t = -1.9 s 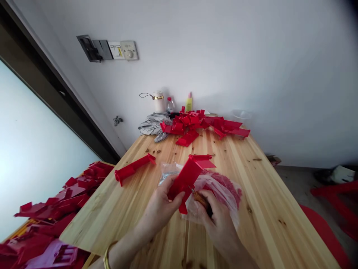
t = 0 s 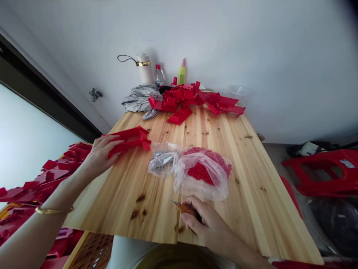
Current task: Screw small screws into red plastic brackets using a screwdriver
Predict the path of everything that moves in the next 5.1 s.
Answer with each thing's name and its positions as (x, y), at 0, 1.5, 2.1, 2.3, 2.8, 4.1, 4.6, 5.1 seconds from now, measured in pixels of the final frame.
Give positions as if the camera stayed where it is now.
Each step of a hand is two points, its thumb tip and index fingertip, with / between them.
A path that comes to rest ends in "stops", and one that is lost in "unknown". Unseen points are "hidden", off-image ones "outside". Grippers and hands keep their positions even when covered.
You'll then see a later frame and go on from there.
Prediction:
screwdriver with amber handle: (188, 210) (204, 190) (198, 186) (199, 186) (190, 189) hidden hidden (210, 184)
red plastic bracket: (180, 115) (180, 115) (180, 115) (180, 115) (180, 115) (186, 111) (177, 128) (180, 129)
left hand: (120, 150)/(123, 142) (193, 176)/(195, 179) (164, 167)/(167, 166) (164, 167)/(167, 168) (178, 176)/(178, 179) (184, 119)/(183, 116) (179, 122)/(175, 124) (181, 126)/(178, 124)
right hand: (184, 214)/(181, 214) (200, 192)/(196, 182) (194, 187)/(191, 182) (194, 187)/(191, 182) (186, 190)/(183, 184) unknown

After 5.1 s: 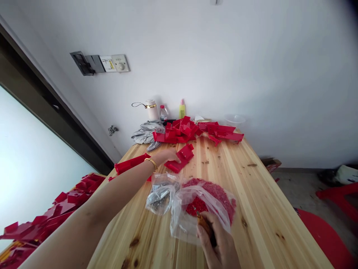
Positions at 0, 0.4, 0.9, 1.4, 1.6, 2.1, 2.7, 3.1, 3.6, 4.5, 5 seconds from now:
screwdriver with amber handle: (206, 226) (204, 212) (197, 214) (194, 209) (193, 212) (179, 234) (183, 267) (220, 244) (210, 245) (198, 244) (192, 236)
red plastic bracket: (180, 159) (181, 170) (184, 191) (183, 194) (183, 198) (176, 189) (131, 178) (124, 183) stops
left hand: (182, 156)/(179, 154) (177, 174)/(182, 168) (176, 201)/(184, 195) (176, 205)/(182, 204) (176, 209)/(181, 213) (154, 199)/(161, 190) (125, 182)/(125, 174) (192, 215)/(197, 214) (192, 215)/(194, 212) (181, 234)/(188, 225) (161, 201)/(164, 201)
right hand: (201, 226)/(197, 217) (199, 215)/(196, 203) (194, 213)/(190, 204) (196, 211)/(194, 207) (195, 213)/(192, 212) (167, 218)/(172, 226) outside (216, 246)/(212, 244) (205, 247)/(202, 241) (193, 246)/(189, 237) (187, 238)/(183, 230)

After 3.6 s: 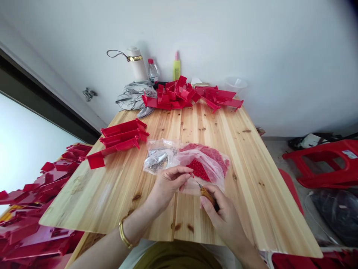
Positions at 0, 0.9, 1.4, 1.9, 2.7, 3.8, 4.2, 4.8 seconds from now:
screwdriver with amber handle: (207, 195) (196, 195) (191, 190) (188, 189) (180, 180) hidden hidden (214, 173)
left hand: (191, 174)/(192, 172) (181, 189)/(187, 182) (157, 165)/(160, 165) (158, 164)/(161, 164) (166, 169)/(168, 172) (185, 92)/(184, 82) unknown
right hand: (202, 197)/(199, 193) (192, 197)/(188, 191) (186, 192)/(182, 186) (183, 190)/(180, 185) (175, 183)/(174, 180) unknown

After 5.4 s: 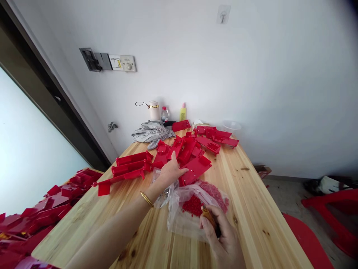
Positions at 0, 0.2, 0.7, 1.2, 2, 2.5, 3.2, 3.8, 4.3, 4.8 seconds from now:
screwdriver with amber handle: (209, 217) (213, 216) (211, 215) (197, 226) (183, 219) (159, 244) (184, 256) (206, 247) (194, 241) (190, 239)
red plastic bracket: (195, 170) (196, 172) (192, 176) (186, 202) (175, 206) (167, 198) (132, 176) (124, 179) stops
left hand: (186, 170)/(174, 152) (191, 175)/(186, 160) (185, 191)/(187, 183) (174, 222)/(183, 201) (169, 225)/(174, 211) (139, 217)/(149, 199) (129, 188)/(133, 176) (187, 212)/(188, 215) (177, 218)/(179, 216) (177, 228)/(179, 222)
right hand: (205, 217)/(201, 212) (208, 217)/(204, 211) (206, 214)/(203, 208) (196, 227)/(191, 218) (190, 227)/(182, 217) (153, 234)/(157, 243) (178, 260)/(176, 261) (201, 245)/(197, 250) (189, 241)/(186, 234) (186, 242)/(183, 234)

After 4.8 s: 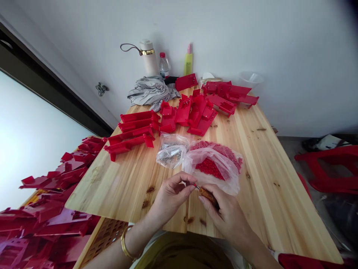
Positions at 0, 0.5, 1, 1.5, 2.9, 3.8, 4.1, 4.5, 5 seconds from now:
screwdriver with amber handle: (208, 195) (203, 185) (197, 182) (200, 184) (217, 180) (213, 178) (211, 178) (204, 174) (205, 175)
red plastic bracket: (183, 111) (183, 111) (183, 111) (183, 111) hidden (197, 169) (199, 168) (197, 168) (193, 169)
left hand: (194, 188)/(196, 182) (175, 158)/(178, 159) (182, 166)/(181, 168) (186, 170)/(185, 172) unknown
right hand: (203, 197)/(199, 191) (197, 186)/(194, 182) (192, 182)/(189, 179) (196, 185)/(192, 179) (213, 181)/(205, 178) (209, 178)/(204, 174) (211, 180)/(208, 179) (214, 178)/(208, 175) (212, 178)/(206, 172)

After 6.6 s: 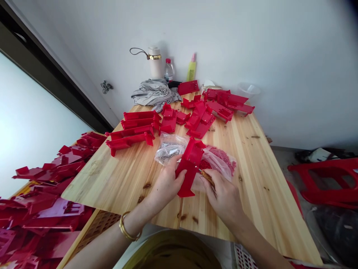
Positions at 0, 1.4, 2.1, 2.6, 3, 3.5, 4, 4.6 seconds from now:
screwdriver with amber handle: (208, 178) (202, 187) (199, 189) (203, 189) (200, 189) (201, 189) (200, 180) (199, 178)
left hand: (184, 170)/(185, 157) (188, 176)/(192, 175) (183, 185)/(191, 183) (186, 175)/(190, 176) (187, 179)/(190, 179) (182, 178)/(183, 173) (185, 174)/(187, 174) (186, 179)/(191, 177)
right hand: (205, 179)/(202, 174) (197, 189)/(193, 187) (200, 192)/(196, 188) (198, 190)/(195, 183) (196, 190)/(192, 184) (196, 189)/(193, 185) (198, 180)/(195, 178) (204, 182)/(201, 179)

